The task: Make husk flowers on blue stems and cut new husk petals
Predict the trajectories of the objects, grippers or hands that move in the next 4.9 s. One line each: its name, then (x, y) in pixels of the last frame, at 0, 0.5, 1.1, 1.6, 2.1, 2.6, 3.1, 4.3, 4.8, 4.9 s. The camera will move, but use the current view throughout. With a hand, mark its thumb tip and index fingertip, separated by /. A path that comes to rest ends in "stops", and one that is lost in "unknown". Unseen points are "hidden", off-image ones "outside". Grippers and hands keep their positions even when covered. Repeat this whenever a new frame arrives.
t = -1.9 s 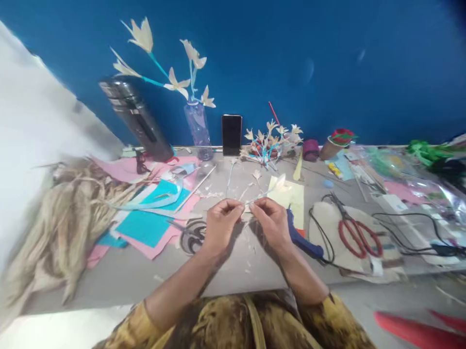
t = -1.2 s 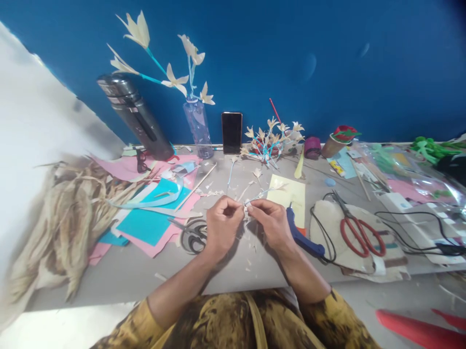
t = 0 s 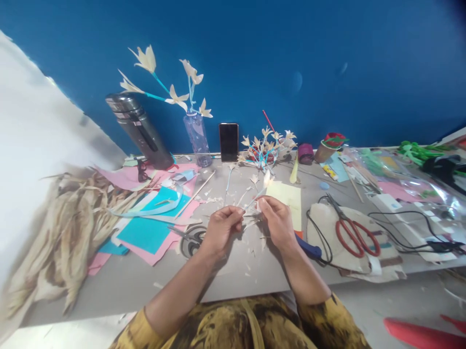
husk flower on blue stem: (256, 197) (245, 191) (243, 192) (263, 192) (264, 184) (269, 172) (250, 167) (244, 179) (237, 184) (239, 183)
husk flower on blue stem: (229, 180) (229, 180) (229, 180) (229, 180) (232, 178) (234, 163) (235, 171) (232, 172) (223, 178) (225, 176)
left hand: (245, 210)/(242, 217) (241, 206)/(236, 212) (237, 208)/(232, 216) (250, 213)/(248, 225) (222, 198)/(223, 201) (232, 196)/(229, 196) (244, 204)/(241, 211) (231, 198)/(229, 197) (233, 201)/(232, 198) (236, 203)/(234, 198)

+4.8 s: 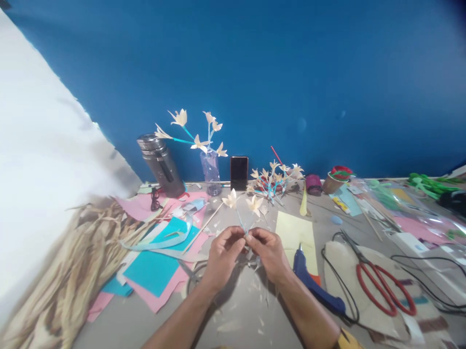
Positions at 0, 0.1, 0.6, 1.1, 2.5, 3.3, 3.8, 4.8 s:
husk flower on blue stem: (250, 220) (252, 219) (251, 213) (252, 212) (248, 215) (266, 220) (265, 221) (268, 224)
husk flower on blue stem: (238, 215) (240, 213) (237, 213) (238, 213) (235, 216) (248, 222) (247, 223) (254, 225)
left hand: (247, 239)/(245, 235) (250, 242)/(247, 235) (246, 239)/(242, 244) (247, 238)/(241, 235) (243, 238)/(240, 234) (249, 244)/(250, 242) (252, 244)/(251, 244) (256, 246)/(250, 249)

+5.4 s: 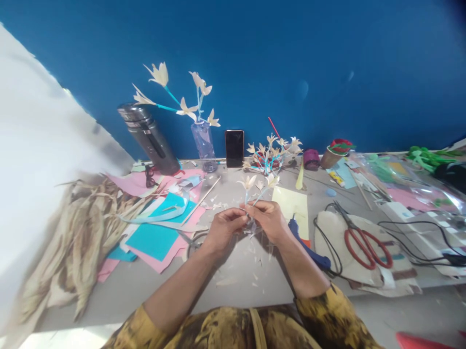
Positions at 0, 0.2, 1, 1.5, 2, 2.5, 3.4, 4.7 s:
husk flower on blue stem: (261, 195) (257, 194) (257, 191) (256, 192) (253, 191) (251, 194) (261, 194) (268, 193)
right hand: (244, 206)/(244, 215) (244, 206)/(245, 216) (246, 206)/(246, 215) (245, 205)/(254, 220) (247, 202)/(249, 215) (242, 212)/(242, 213) (247, 208)/(252, 219) (249, 204)/(251, 213)

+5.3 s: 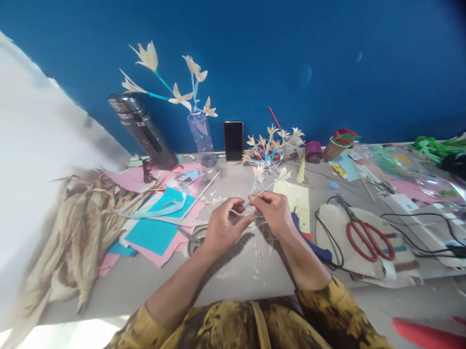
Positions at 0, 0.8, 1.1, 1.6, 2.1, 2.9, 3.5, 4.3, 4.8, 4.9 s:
husk flower on blue stem: (269, 186) (270, 184) (270, 185) (273, 184) (267, 187) (256, 188) (228, 178) (231, 181) (248, 194) (252, 192)
husk flower on blue stem: (255, 185) (255, 183) (256, 184) (258, 182) (254, 186) (240, 193) (218, 190) (221, 192) (232, 196) (234, 196)
left hand: (250, 214)/(246, 206) (245, 208)/(244, 207) (250, 214)/(247, 223) (250, 216)/(250, 215) (248, 220)/(248, 226) (246, 212)/(244, 211) (234, 204)/(230, 206) (233, 203)/(231, 197) (236, 206)/(236, 212) (237, 208)/(236, 215)
right hand: (250, 196)/(253, 207) (250, 196)/(253, 206) (250, 199)/(253, 206) (252, 195)/(255, 204) (250, 201)/(255, 210) (245, 203)/(241, 209) (234, 213)/(234, 211) (231, 217)/(235, 223) (240, 203)/(241, 209) (242, 200)/(242, 210)

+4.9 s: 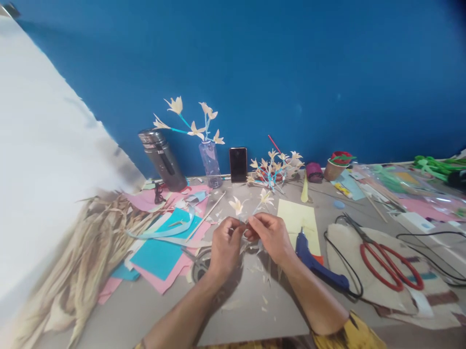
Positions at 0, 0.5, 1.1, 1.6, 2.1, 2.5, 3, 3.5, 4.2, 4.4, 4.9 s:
husk flower on blue stem: (257, 209) (253, 205) (247, 197) (236, 193) (239, 201) (242, 199) (241, 197) (246, 198) (241, 198) (243, 198) (245, 200)
husk flower on blue stem: (240, 213) (236, 210) (233, 207) (230, 199) (230, 206) (232, 208) (233, 205) (235, 206) (231, 207) (233, 208) (235, 207)
husk flower on blue stem: (259, 208) (259, 208) (259, 208) (259, 208) (259, 208) (275, 193) (256, 203) (251, 204) (261, 200) stops
left hand: (242, 226)/(242, 233) (243, 223)/(243, 227) (244, 224)/(243, 223) (241, 218)/(238, 220) (251, 226)/(246, 229) (250, 224)/(246, 228) (249, 222)/(249, 227) (251, 224)/(249, 232) (251, 225)/(247, 228) stops
right hand: (247, 216)/(248, 228) (248, 216)/(247, 225) (242, 231)/(240, 239) (280, 209)/(276, 211) (269, 208)/(268, 207) (271, 189)/(272, 193) (249, 206)/(251, 211) (246, 208)/(248, 213) (253, 203)/(255, 208) stops

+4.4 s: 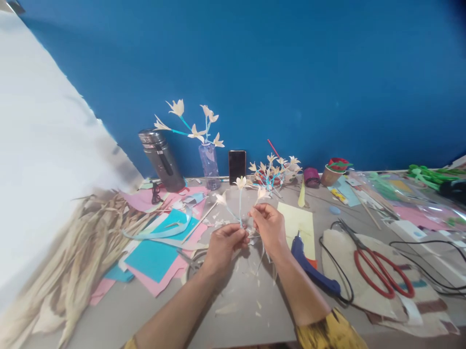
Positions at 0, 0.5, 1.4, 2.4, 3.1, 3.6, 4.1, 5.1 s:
husk flower on blue stem: (240, 202) (243, 203) (247, 205) (242, 207) (245, 207) (241, 203) (241, 205) (218, 200)
husk flower on blue stem: (230, 211) (233, 210) (235, 211) (230, 214) (229, 214) (225, 212) (223, 211) (202, 210)
husk flower on blue stem: (257, 204) (260, 206) (256, 208) (266, 206) (257, 209) (256, 212) (253, 215) (241, 213)
left hand: (249, 230)/(243, 231) (250, 232)/(244, 230) (243, 225)/(243, 231) (242, 228)/(238, 227) (240, 223)/(236, 224) (237, 221)/(233, 226) (237, 221)/(233, 226) (216, 213)/(215, 220)
right hand: (250, 207)/(252, 212) (251, 207)/(254, 211) (246, 212)/(248, 214) (255, 206)/(257, 210) (247, 210)/(249, 215) (245, 214)/(244, 219) (242, 217)/(241, 223) (234, 225)/(234, 226)

